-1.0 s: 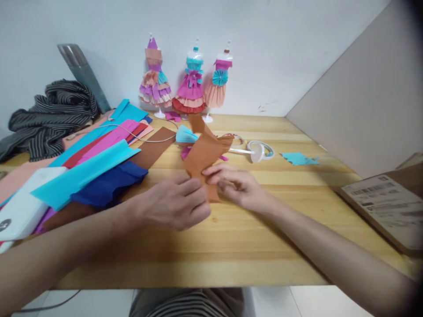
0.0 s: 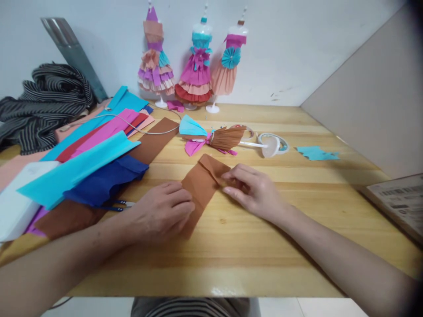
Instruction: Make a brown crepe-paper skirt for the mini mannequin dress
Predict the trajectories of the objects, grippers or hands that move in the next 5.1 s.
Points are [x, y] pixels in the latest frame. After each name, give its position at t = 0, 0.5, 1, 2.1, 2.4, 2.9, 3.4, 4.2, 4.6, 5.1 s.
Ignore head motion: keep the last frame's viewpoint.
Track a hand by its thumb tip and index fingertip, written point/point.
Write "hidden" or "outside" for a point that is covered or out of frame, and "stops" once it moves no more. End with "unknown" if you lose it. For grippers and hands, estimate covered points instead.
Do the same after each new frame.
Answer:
brown crepe-paper strip: [200, 187] [199, 223] [196, 216] [197, 188] [201, 194] [197, 187] stops
left hand: [190, 215]/[192, 216] [197, 218]/[207, 219] [184, 177]/[184, 179] [188, 198]/[190, 205] [192, 222]/[190, 232] [193, 216]/[193, 223] [194, 218]/[188, 225] [190, 211]/[193, 219] stops
right hand: [224, 188]/[222, 181] [213, 198]/[212, 186] [205, 192]/[201, 185] [213, 210]/[198, 184] [216, 208]/[206, 179] [215, 218]/[217, 223] [217, 218]/[225, 231] [221, 217]/[218, 224] [222, 219]/[218, 225] [222, 201]/[232, 216]

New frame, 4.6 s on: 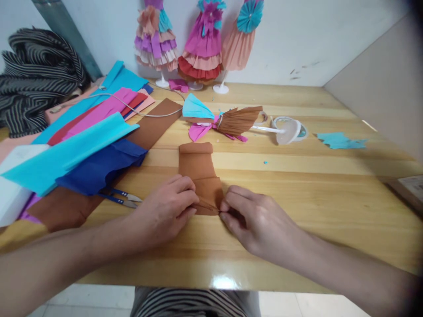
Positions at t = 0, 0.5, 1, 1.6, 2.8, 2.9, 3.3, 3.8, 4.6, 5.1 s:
brown crepe-paper strip: [200, 179] [201, 179] [199, 178] [201, 179] [203, 180] [203, 181] [206, 181] [205, 182] [207, 183] [208, 185]
left hand: [195, 203]/[198, 209] [194, 201]/[197, 207] [194, 202]/[198, 210] [194, 211]/[200, 211] [193, 207]/[189, 220] [192, 205]/[193, 213] [194, 205]/[197, 213] [192, 205]/[192, 217] [193, 212]/[193, 218] [195, 210]/[193, 218]
right hand: [227, 210]/[223, 217] [230, 192]/[240, 208] [216, 206]/[217, 208] [225, 216]/[224, 216] [225, 217]/[233, 225] [225, 216]/[230, 217] [229, 215]/[229, 223] [232, 216]/[232, 226] [232, 218]/[234, 229] [231, 218]/[233, 231]

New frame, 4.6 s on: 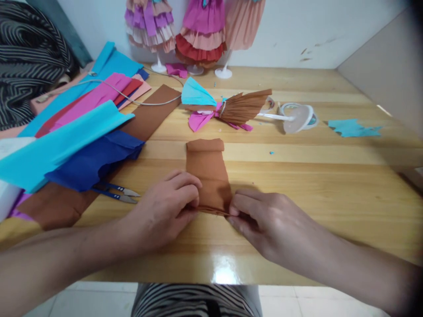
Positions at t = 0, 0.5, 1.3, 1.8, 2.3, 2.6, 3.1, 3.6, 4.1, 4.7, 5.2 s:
left hand: [193, 207]/[194, 213] [195, 204]/[194, 213] [208, 218]/[201, 214] [196, 201]/[197, 211] [197, 201]/[192, 211] [195, 199]/[191, 206] [197, 197]/[200, 201] [198, 197]/[195, 206] [194, 200]/[192, 211] [202, 206]/[210, 204] [210, 214]/[203, 210]
right hand: [235, 212]/[237, 223] [234, 212]/[236, 225] [232, 215]/[236, 227] [231, 216]/[235, 228] [233, 216]/[239, 228] [232, 214]/[239, 223] [236, 212]/[235, 215] [234, 209]/[238, 221] [224, 227]/[234, 220] [233, 209]/[236, 222] [231, 208]/[237, 222]

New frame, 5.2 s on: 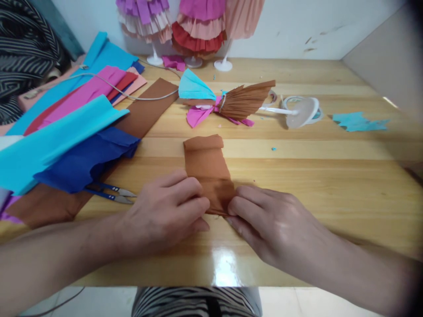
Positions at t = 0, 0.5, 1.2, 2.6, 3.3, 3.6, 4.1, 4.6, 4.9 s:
brown crepe-paper strip: [208, 174] [203, 174] [201, 176] [202, 173] [202, 172] [202, 172] [198, 175] [201, 177] [202, 178]
left hand: [208, 215]/[201, 210] [200, 205]/[195, 215] [196, 206]/[193, 218] [196, 199]/[194, 201] [195, 199]/[193, 208] [198, 209]/[203, 204] [196, 206]/[195, 211] stops
right hand: [231, 208]/[237, 222] [235, 210]/[241, 225] [226, 215]/[226, 217] [228, 203]/[227, 205] [229, 205]/[229, 214] [228, 207]/[229, 216] [225, 212]/[223, 214] [226, 213]/[227, 220] [232, 205]/[229, 217]

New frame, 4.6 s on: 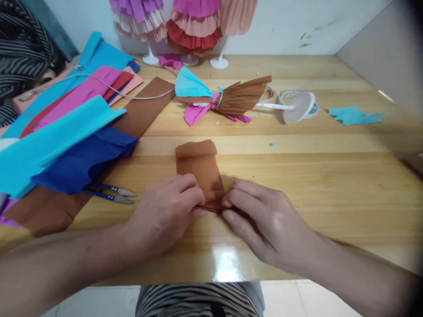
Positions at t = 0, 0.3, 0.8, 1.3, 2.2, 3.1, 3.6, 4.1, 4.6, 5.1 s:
left hand: [199, 202]/[196, 209] [198, 202]/[196, 209] [199, 202]/[195, 212] [197, 200]/[193, 210] [196, 198]/[192, 212] [200, 200]/[194, 210] [199, 201]/[195, 210] [195, 206]/[201, 204] [195, 202]/[194, 212] [201, 220]/[205, 208]
right hand: [226, 209]/[227, 217] [232, 201]/[229, 213] [232, 198]/[236, 212] [233, 209]/[243, 218] [216, 228]/[213, 206] [222, 215]/[217, 205] [220, 209]/[223, 210] [224, 206]/[227, 215] [225, 207]/[225, 214] [227, 205]/[230, 217]

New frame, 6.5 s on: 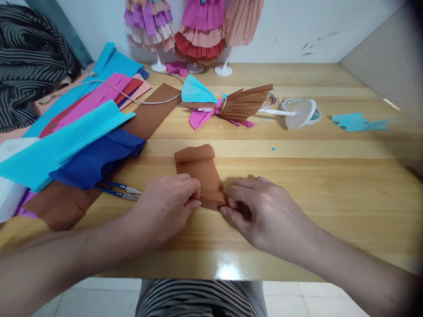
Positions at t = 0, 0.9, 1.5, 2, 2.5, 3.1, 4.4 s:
right hand: [226, 204]/[237, 213] [231, 205]/[232, 214] [227, 206]/[228, 214] [227, 201]/[233, 209] [227, 198]/[237, 204] [226, 197]/[222, 198] [220, 201]/[227, 210]

